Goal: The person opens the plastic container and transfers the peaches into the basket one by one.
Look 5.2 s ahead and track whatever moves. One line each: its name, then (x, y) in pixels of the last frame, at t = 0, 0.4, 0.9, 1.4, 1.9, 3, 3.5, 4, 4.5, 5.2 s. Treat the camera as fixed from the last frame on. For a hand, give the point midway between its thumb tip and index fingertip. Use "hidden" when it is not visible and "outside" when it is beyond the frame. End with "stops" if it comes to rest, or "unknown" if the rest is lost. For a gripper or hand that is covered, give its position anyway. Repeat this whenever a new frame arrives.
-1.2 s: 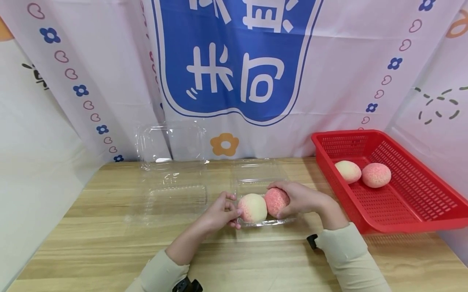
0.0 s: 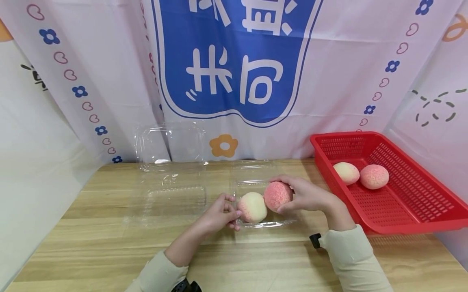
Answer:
pink peach: (278, 196) (282, 193) (291, 186) (310, 182) (340, 178) (366, 184) (364, 193) (363, 199) (363, 202) (364, 203)
right hand: (267, 195) (270, 193) (279, 186) (298, 181) (328, 178) (356, 181) (353, 188) (350, 195) (349, 198) (350, 184)

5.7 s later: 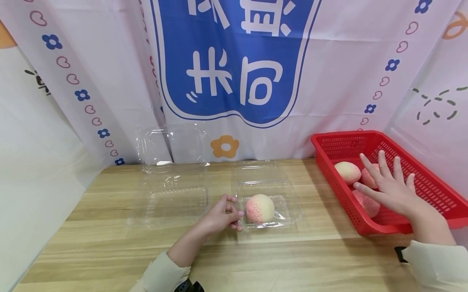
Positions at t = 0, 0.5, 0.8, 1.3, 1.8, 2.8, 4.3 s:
right hand: (352, 171) (339, 170) (332, 171) (314, 171) (294, 169) (262, 178) (247, 194)

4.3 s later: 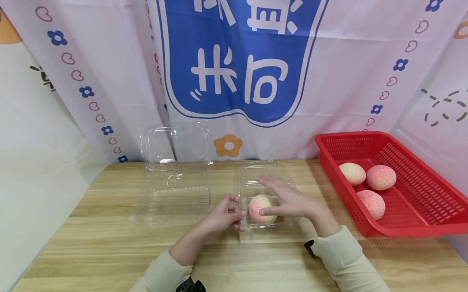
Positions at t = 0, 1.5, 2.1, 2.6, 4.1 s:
yellow and pink peach: (263, 209) (263, 210) (263, 210) (262, 210) (275, 198)
right hand: (251, 194) (249, 207) (250, 209) (249, 210) (262, 198)

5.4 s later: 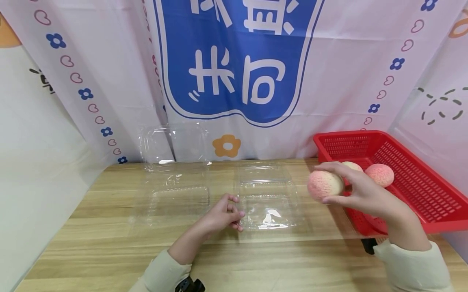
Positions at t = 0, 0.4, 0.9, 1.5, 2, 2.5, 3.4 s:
yellow and pink peach: (325, 185) (345, 182) (363, 178) (384, 178) (394, 180) (395, 185) (394, 197)
right hand: (311, 185) (331, 182) (350, 176) (372, 172) (381, 172) (383, 179) (378, 190)

